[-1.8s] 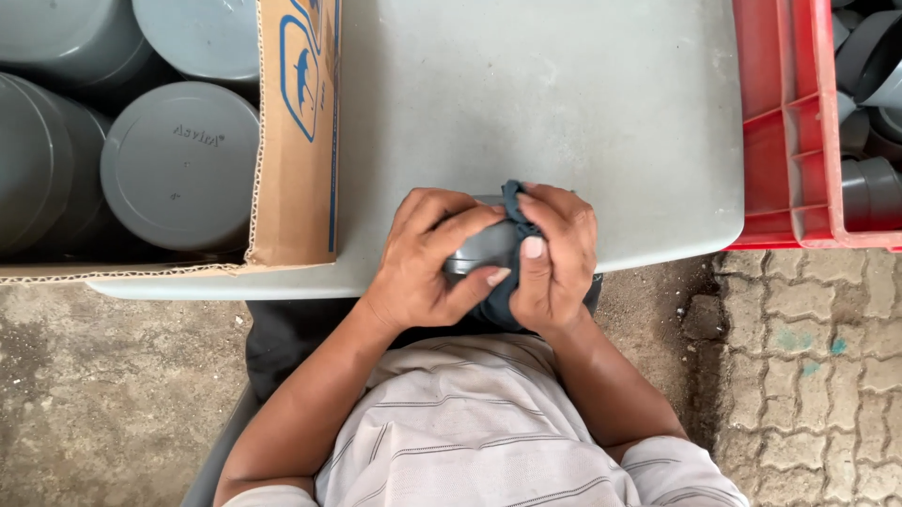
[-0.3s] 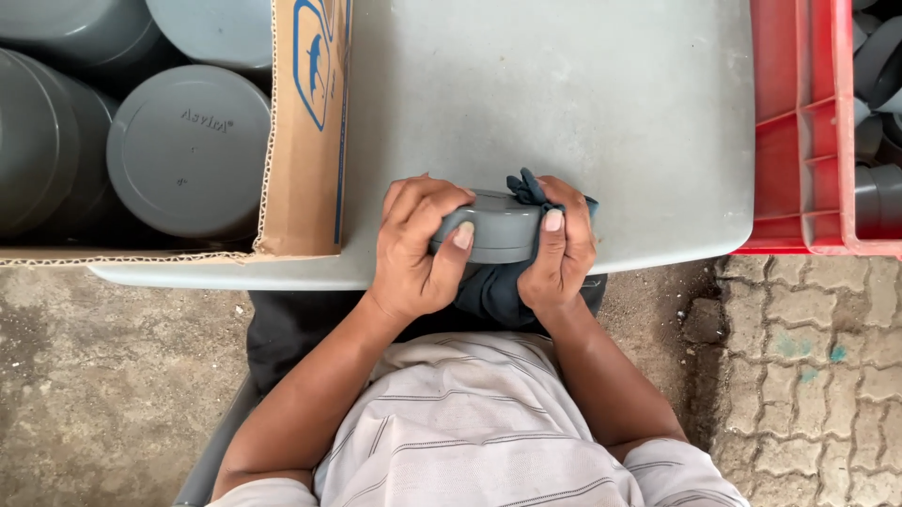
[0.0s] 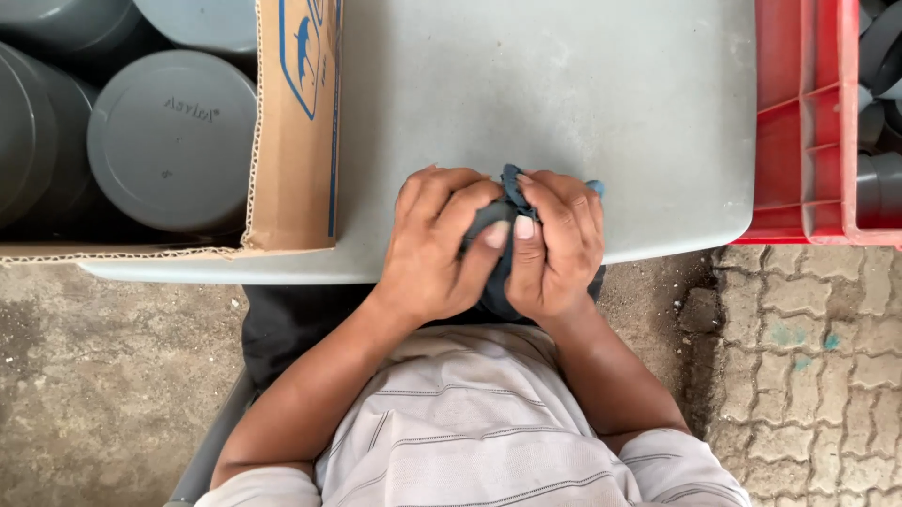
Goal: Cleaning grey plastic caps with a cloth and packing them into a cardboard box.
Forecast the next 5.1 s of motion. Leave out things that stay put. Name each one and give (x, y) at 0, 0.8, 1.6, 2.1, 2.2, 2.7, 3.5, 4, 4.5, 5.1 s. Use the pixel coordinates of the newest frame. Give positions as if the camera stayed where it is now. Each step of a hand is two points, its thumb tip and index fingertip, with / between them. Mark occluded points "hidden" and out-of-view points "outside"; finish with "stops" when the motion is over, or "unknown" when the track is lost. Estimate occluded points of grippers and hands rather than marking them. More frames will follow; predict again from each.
grey plastic cap: (492, 223) (488, 225) (498, 224) (496, 227) (495, 226) (487, 234) (474, 234) (472, 228) stops
dark blue cloth: (521, 225) (530, 229) (518, 220) (524, 222) (528, 229) (519, 234) (521, 247) (515, 246) stops
left hand: (491, 228)/(498, 194) (460, 230)/(472, 182) (497, 228)/(496, 201) (499, 235)/(503, 191) (491, 241)/(492, 184) (498, 249)/(493, 202) (466, 231)/(464, 207) (445, 218)/(460, 189) (459, 225)/(475, 194) (455, 205)/(482, 182)
right hand: (527, 218)/(518, 186) (547, 216)/(526, 186) (523, 222)/(513, 193) (513, 220)/(519, 186) (540, 222)/(536, 182) (522, 239)/(515, 192) (531, 258)/(526, 223) (517, 257)/(518, 228) (497, 251)/(501, 233) (507, 245)/(505, 223)

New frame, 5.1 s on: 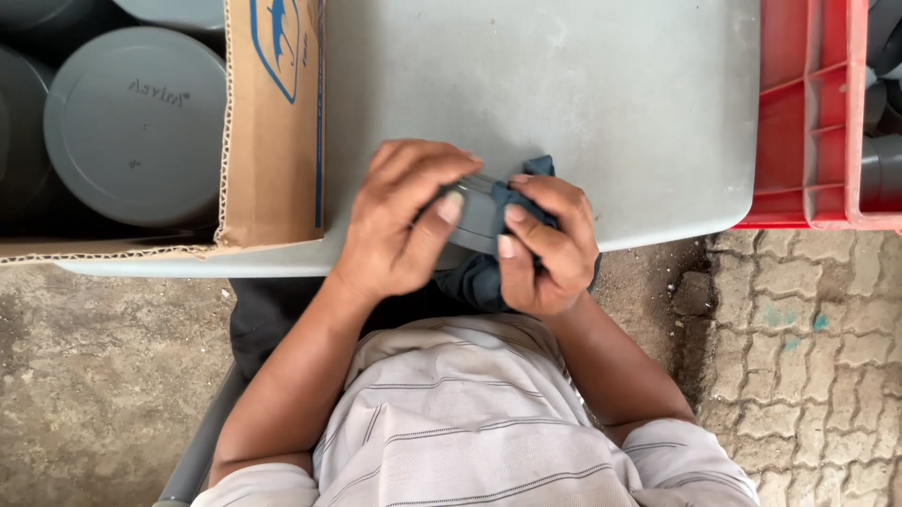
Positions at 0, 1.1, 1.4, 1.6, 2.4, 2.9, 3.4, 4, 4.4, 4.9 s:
grey plastic cap: (472, 214) (471, 204) (475, 207) (477, 204) (491, 204) (487, 212) (488, 222) (495, 221) (474, 197) (460, 218)
left hand: (453, 196)/(482, 171) (450, 186)/(463, 153) (493, 189)/(489, 177) (453, 191)/(466, 161) (478, 194)/(496, 163) (465, 202)/(482, 170) (481, 229)/(494, 184) (505, 236)/(517, 173) (455, 187)/(465, 140) (461, 169)/(466, 142)
right hand: (507, 239)/(505, 214) (526, 227)/(519, 198) (517, 233)/(515, 198) (537, 221)/(525, 189) (536, 224)/(531, 189) (529, 237)/(528, 203) (525, 251)/(516, 221) (522, 230)/(513, 204) (516, 231)/(527, 199) (490, 179)/(499, 157)

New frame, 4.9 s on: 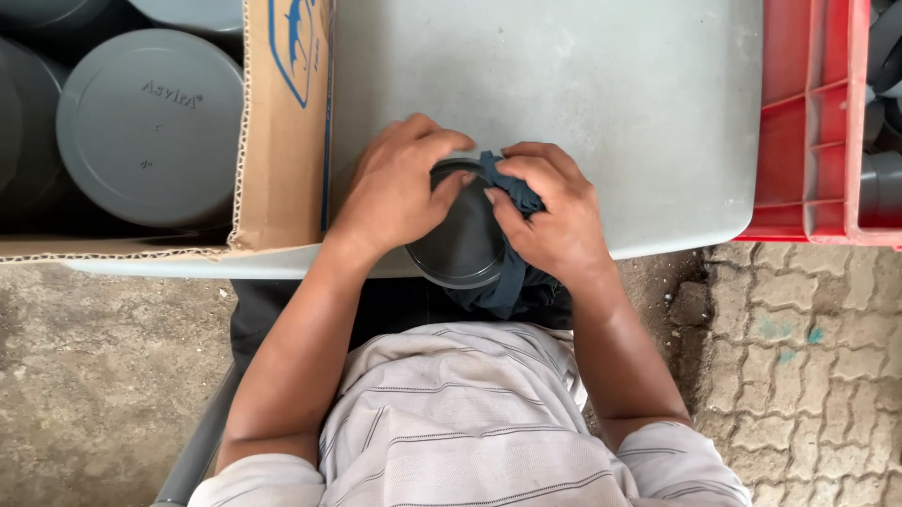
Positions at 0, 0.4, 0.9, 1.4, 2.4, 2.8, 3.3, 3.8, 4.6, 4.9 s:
grey plastic cap: (462, 224) (460, 221) (465, 235) (469, 239) (487, 228) (473, 241) (465, 219) (465, 219) (460, 234) (470, 241)
dark blue cloth: (520, 234) (509, 226) (511, 226) (509, 226) (532, 234) (533, 235) (526, 232) (525, 235) (528, 241) (541, 236)
left hand: (465, 175)/(470, 149) (459, 156)/(473, 149) (457, 175)/(458, 167) (453, 179)/(461, 170) (451, 194)/(447, 187) (446, 195)/(453, 167) (429, 177)/(440, 156) (434, 174)/(449, 151) (437, 186)/(452, 163) (439, 197)/(448, 174)
right hand: (494, 185)/(503, 164) (467, 198)/(485, 168) (486, 187)/(501, 159) (488, 193)/(500, 171) (512, 192)/(531, 171) (489, 200)/(504, 188) (492, 185)/(510, 171) (493, 184)/(513, 175) (487, 197)/(507, 185) (477, 202)/(492, 183)

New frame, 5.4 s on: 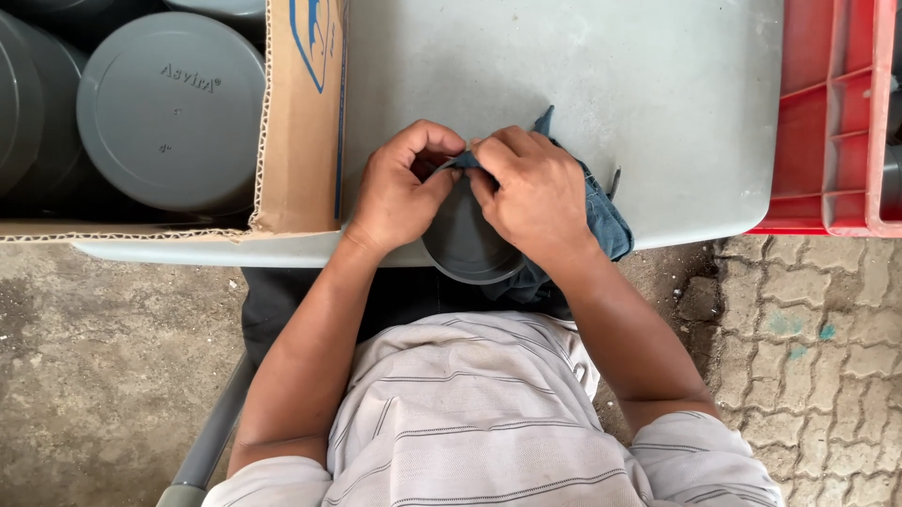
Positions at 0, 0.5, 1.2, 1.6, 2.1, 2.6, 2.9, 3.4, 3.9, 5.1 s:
grey plastic cap: (475, 221) (480, 212) (469, 201) (478, 223) (475, 227) (480, 228) (481, 217) (479, 213) stops
dark blue cloth: (557, 218) (560, 214) (536, 225) (554, 216) (552, 219) (557, 221) (544, 231) (542, 230) (549, 224) (525, 205)
left hand: (457, 170)/(464, 147) (452, 166)/(457, 128) (432, 162)/(451, 144) (453, 171)/(460, 139) (457, 177)/(462, 141) (457, 183)/(469, 155) (454, 169)/(457, 144) (451, 168)/(455, 149) (448, 163)/(451, 146) (446, 161)/(454, 140)
right hand: (476, 165)/(481, 162) (476, 159)/(491, 151) (499, 159)/(516, 144) (478, 178)/(486, 150) (474, 183)/(483, 157) (482, 185)/(493, 161) (508, 183)/(526, 163) (511, 180)/(525, 159) (494, 167)/(509, 146) (455, 279)/(479, 197)

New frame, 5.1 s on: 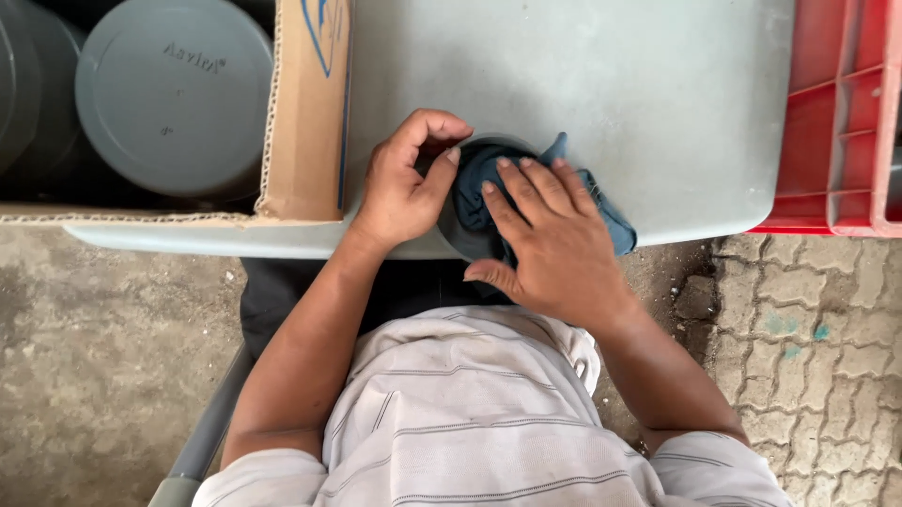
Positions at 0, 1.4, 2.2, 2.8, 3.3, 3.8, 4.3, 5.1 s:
grey plastic cap: (490, 200) (490, 192) (483, 212) (503, 197) (480, 219) (494, 196) (484, 211) (482, 211)
dark blue cloth: (533, 197) (536, 208) (538, 222) (552, 230) (548, 225) (548, 233) (548, 216) (539, 201)
left hand: (452, 150)/(462, 129) (449, 141)/(471, 121) (453, 157)/(467, 119) (448, 158)/(476, 162) (456, 170)/(489, 141) (434, 155)/(456, 164) (454, 165)/(484, 142) (449, 158)/(460, 127)
right hand: (459, 270)/(486, 188) (422, 294)/(438, 179) (432, 338)/(436, 220) (410, 277)/(507, 196) (426, 331)/(434, 221) (404, 276)/(499, 198) (423, 322)/(446, 199) (443, 344)/(439, 232)

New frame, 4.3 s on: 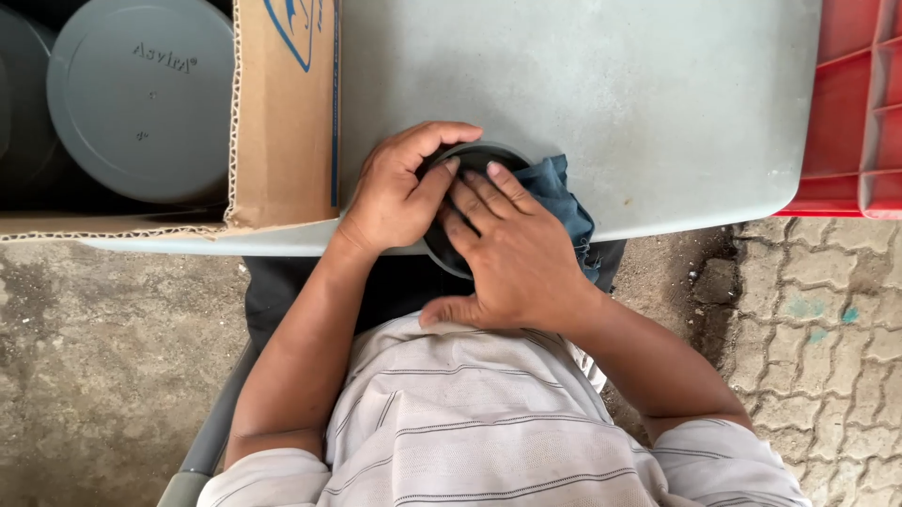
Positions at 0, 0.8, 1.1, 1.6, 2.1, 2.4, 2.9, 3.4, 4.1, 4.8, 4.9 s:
grey plastic cap: (479, 208) (478, 208) (478, 195) (496, 182) (486, 191) (496, 204) (487, 185) (470, 191) (483, 183) stops
dark blue cloth: (547, 211) (537, 196) (545, 192) (545, 184) (545, 197) (548, 206) (548, 186) (546, 184) (542, 217) stops
left hand: (447, 161)/(477, 135) (441, 154)/(451, 120) (437, 153)/(464, 125) (453, 169)/(448, 138) (438, 149)/(459, 134) (445, 163)/(448, 149) (428, 153)/(457, 145) (440, 161)/(437, 131) (429, 153)/(445, 131) stops
right hand: (418, 326)/(441, 196) (439, 348)/(434, 231) (403, 276)/(464, 158) (411, 266)/(477, 154) (401, 258)/(488, 167) (399, 278)/(475, 172) (411, 271)/(482, 155) (414, 290)/(453, 161) (389, 269)/(479, 177) (394, 296)/(484, 195) (395, 294)/(479, 193)

